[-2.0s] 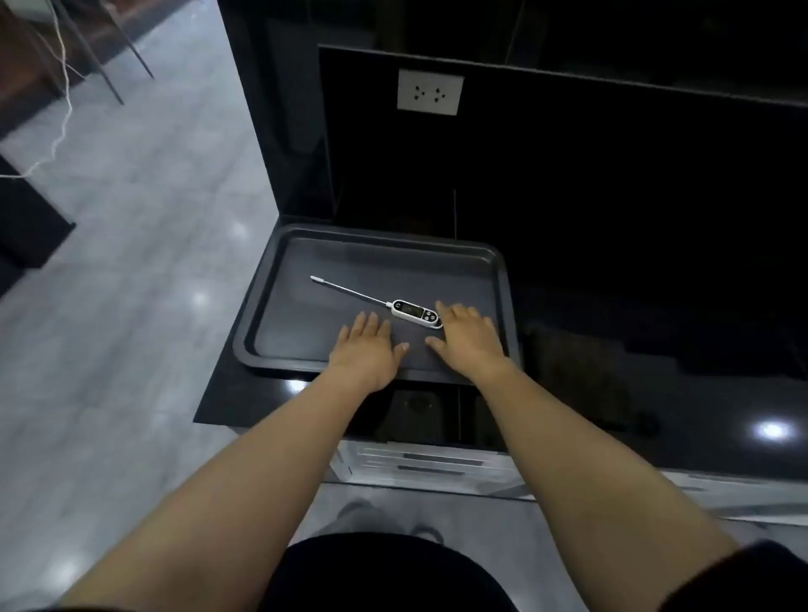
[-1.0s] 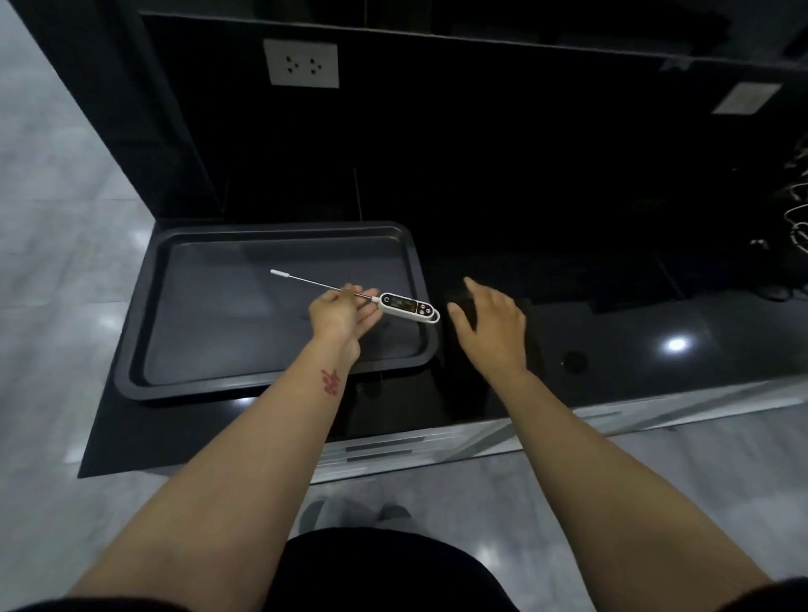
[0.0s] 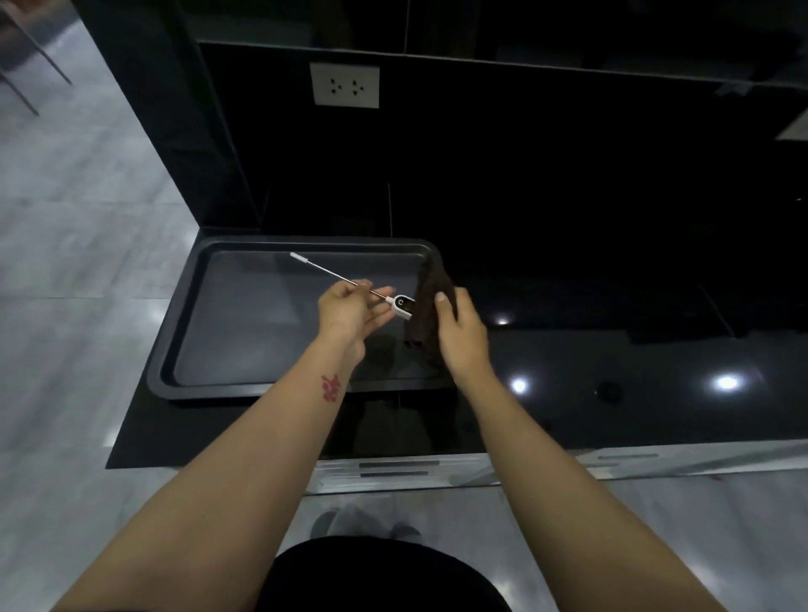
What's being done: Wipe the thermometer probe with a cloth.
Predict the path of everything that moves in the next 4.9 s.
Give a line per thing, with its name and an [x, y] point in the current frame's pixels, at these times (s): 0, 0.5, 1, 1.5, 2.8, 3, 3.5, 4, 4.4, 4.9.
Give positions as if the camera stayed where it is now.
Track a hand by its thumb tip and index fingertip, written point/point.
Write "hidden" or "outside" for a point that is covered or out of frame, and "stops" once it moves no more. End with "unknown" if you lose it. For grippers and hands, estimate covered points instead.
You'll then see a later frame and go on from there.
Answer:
white digital probe thermometer: [390, 300] [381, 311] [377, 299] [375, 286] [376, 278] [371, 276] [366, 276] [367, 274] [365, 263] [368, 250]
dark brown cloth: [428, 315] [391, 343] [389, 338] [375, 336] [385, 334] [389, 345] [386, 340] [362, 314] [367, 300] [363, 285]
left hand: [367, 287]/[371, 286] [356, 277]/[355, 286] [357, 259]/[355, 270] [356, 244]/[352, 254] [348, 240]/[357, 244] [347, 235]/[352, 242] [345, 233]/[346, 244] [348, 230]/[344, 242] [342, 218]/[340, 232] [344, 205]/[341, 216]
right hand: [441, 295]/[437, 299] [408, 295]/[405, 319] [403, 299]/[405, 321] [396, 283]/[387, 305] [402, 277]/[392, 301] [402, 287]/[395, 304] [397, 282]/[389, 299] [385, 270]/[382, 285] [386, 263]/[390, 274] [386, 245]/[383, 254]

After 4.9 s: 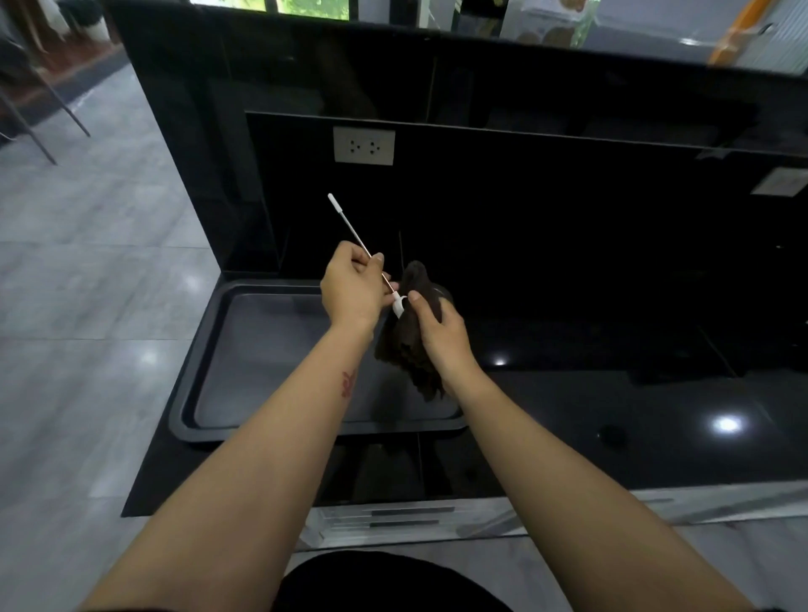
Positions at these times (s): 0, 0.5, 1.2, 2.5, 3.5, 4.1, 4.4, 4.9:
white digital probe thermometer: [396, 297] [400, 300] [395, 290] [426, 319] [417, 325] [416, 330] [402, 323] [389, 341]
dark brown cloth: [412, 331] [418, 344] [425, 346] [448, 292] [442, 310] [449, 301] [463, 313] [474, 291]
left hand: [374, 256]/[372, 266] [379, 268]/[386, 272] [411, 293]/[398, 319] [412, 346]/[417, 342] [400, 352]/[401, 353] [397, 357]/[398, 358] [383, 349]/[386, 349] [365, 360]/[370, 360]
right hand: [412, 293]/[407, 300] [418, 304]/[413, 319] [430, 312]/[425, 323] [448, 289]/[450, 282] [440, 301]/[443, 294] [446, 296]/[452, 291] [464, 304]/[465, 296] [471, 286]/[468, 277]

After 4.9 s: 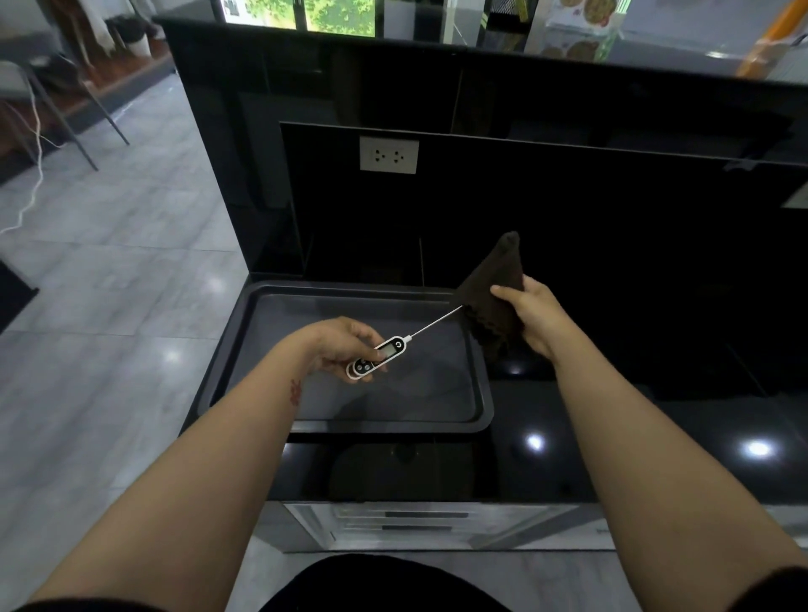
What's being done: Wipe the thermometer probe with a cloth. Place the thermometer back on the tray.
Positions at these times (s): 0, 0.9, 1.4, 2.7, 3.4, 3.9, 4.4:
white digital probe thermometer: [408, 339] [436, 330] [434, 332] [461, 326] [443, 335] [419, 340] [399, 376]
dark brown cloth: [492, 293] [470, 299] [464, 310] [524, 385] [532, 395] [537, 403] [537, 403]
left hand: [383, 357]/[388, 358] [417, 359]/[416, 356] [416, 357]/[415, 356] [457, 358]/[452, 344] [459, 369]/[444, 356] [442, 353]/[422, 354] [401, 390]/[395, 357]
right hand: [489, 288]/[487, 279] [473, 293]/[470, 288] [464, 302]/[464, 296] [530, 379]/[546, 382] [509, 382]/[522, 355] [447, 373]/[448, 357] [428, 388]/[421, 359]

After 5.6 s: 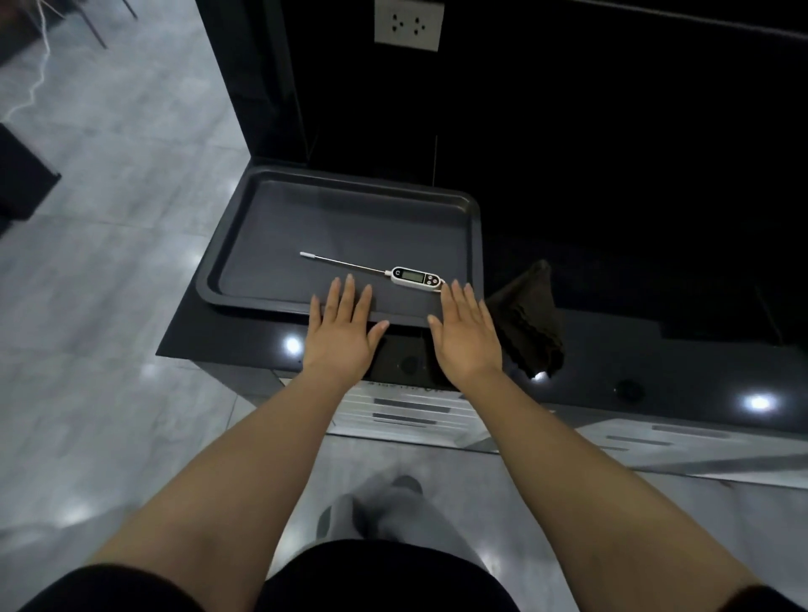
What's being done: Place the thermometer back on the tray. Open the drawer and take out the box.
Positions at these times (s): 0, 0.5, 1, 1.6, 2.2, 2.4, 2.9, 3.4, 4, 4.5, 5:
white drawer: [410, 404] [410, 404] [410, 404] [413, 404] [396, 450] [398, 468] [409, 469] stops
white cardboard backing card with barcode: hidden hidden hidden hidden [393, 471] [393, 471] [393, 471] [393, 471] [395, 452] [400, 515] [422, 505]
clear plastic blister pack: hidden hidden hidden hidden [389, 464] [389, 464] [389, 464] [389, 464] [394, 443] [400, 502] [408, 459]
left hand: [381, 318]/[365, 282] [366, 390]/[347, 346] [375, 436]/[352, 412] [355, 392]/[388, 395] [337, 466]/[380, 461] [333, 484]/[378, 478] [305, 467]/[275, 479] [399, 449]/[384, 403] [378, 435]/[370, 413] [385, 432]/[375, 427] [350, 330]/[301, 322]
right hand: [435, 313]/[450, 282] [448, 369]/[467, 335] [452, 381]/[473, 349] [454, 379]/[473, 347] [453, 381]/[473, 347] [453, 382]/[473, 347] [446, 463]/[462, 427] [429, 451]/[445, 411] [421, 451]/[430, 428] [428, 449]/[439, 440] [452, 376]/[457, 372]

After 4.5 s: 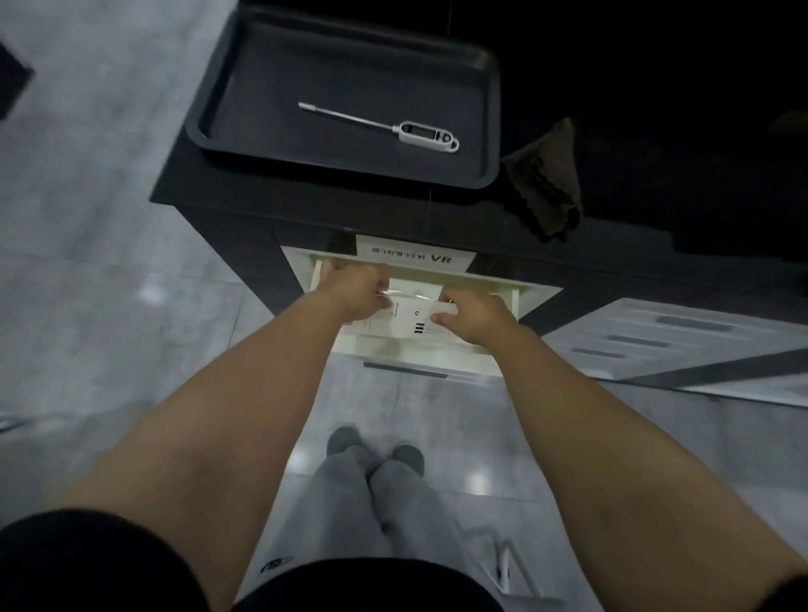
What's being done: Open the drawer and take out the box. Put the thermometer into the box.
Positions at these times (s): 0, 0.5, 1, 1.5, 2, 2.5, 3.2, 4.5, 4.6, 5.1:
white digital probe thermometer: [395, 129] [395, 129] [395, 129] [395, 129] [395, 129] [395, 129] [407, 53] [399, 95] [399, 96] [391, 110]
white cardboard backing card with barcode: [408, 318] [442, 193] outside outside outside outside outside outside outside outside
clear plastic blister pack: [409, 298] [427, 148] outside outside [372, 2] [368, 7] outside outside outside outside
left hand: [391, 294]/[380, 289] [356, 139]/[301, 138] [357, 84]/[380, 90] [352, 61]/[388, 81] [342, 73]/[374, 89] [346, 79]/[374, 93] [323, 72]/[354, 84] [355, 66]/[378, 79] [352, 66]/[378, 81] [363, 73]/[387, 90]
right hand: [434, 313]/[444, 307] [465, 208]/[470, 208] [375, 144]/[409, 114] [453, 64]/[454, 72] [487, 137]/[491, 92] [435, 132]/[442, 102] [416, 83]/[428, 71] [439, 121]/[421, 94] [436, 120]/[421, 99] [470, 100]/[481, 80]

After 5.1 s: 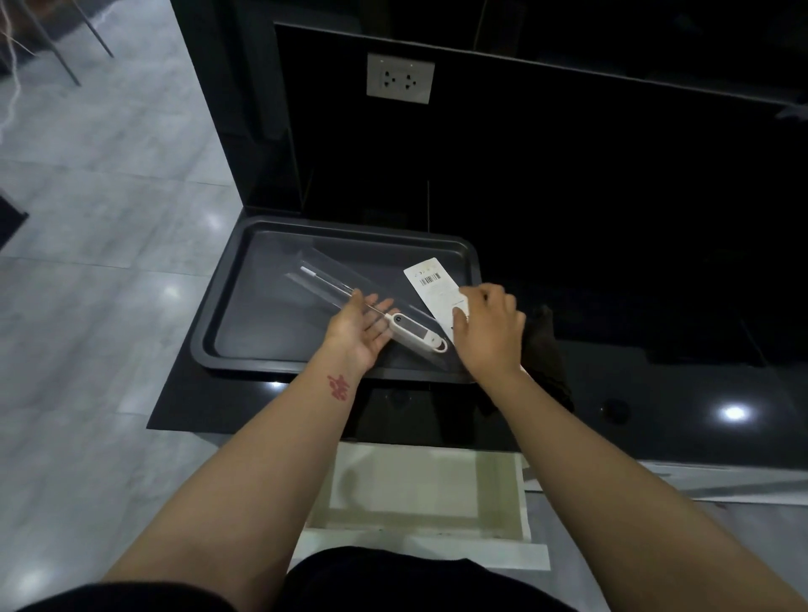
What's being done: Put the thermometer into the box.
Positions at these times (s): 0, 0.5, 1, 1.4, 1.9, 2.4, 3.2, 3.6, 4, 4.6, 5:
white digital probe thermometer: [388, 317] [371, 308] [365, 300] [358, 296] [350, 291] [339, 289] [337, 286] [333, 281] [344, 280] [370, 293] [382, 310]
white cardboard backing card with barcode: [452, 310] [456, 306] [466, 295] [467, 337] [489, 356] [503, 363] [501, 362] [497, 357] [496, 359] [484, 344] [504, 342]
clear plastic blister pack: [372, 309] [360, 301] [357, 296] [345, 290] [333, 283] [321, 281] [323, 279] [319, 274] [326, 273] [365, 294] [379, 310]
left hand: [361, 291]/[383, 299] [343, 279]/[370, 288] [357, 286]/[366, 291] [354, 285]/[365, 288] [346, 279]/[352, 282] [335, 279]/[341, 279] [329, 273]/[340, 274] [326, 270]/[338, 267] [339, 269]/[345, 269] [389, 289]/[410, 296] [322, 279]/[361, 288]
right hand: [459, 311]/[467, 290] [442, 310]/[473, 290] [470, 291]/[464, 281] [414, 307]/[448, 310] [429, 319]/[463, 314] [442, 322]/[476, 324] [444, 324]/[476, 323] [444, 319]/[477, 319] [446, 316]/[482, 320] [424, 304]/[452, 311] [438, 308]/[468, 317]

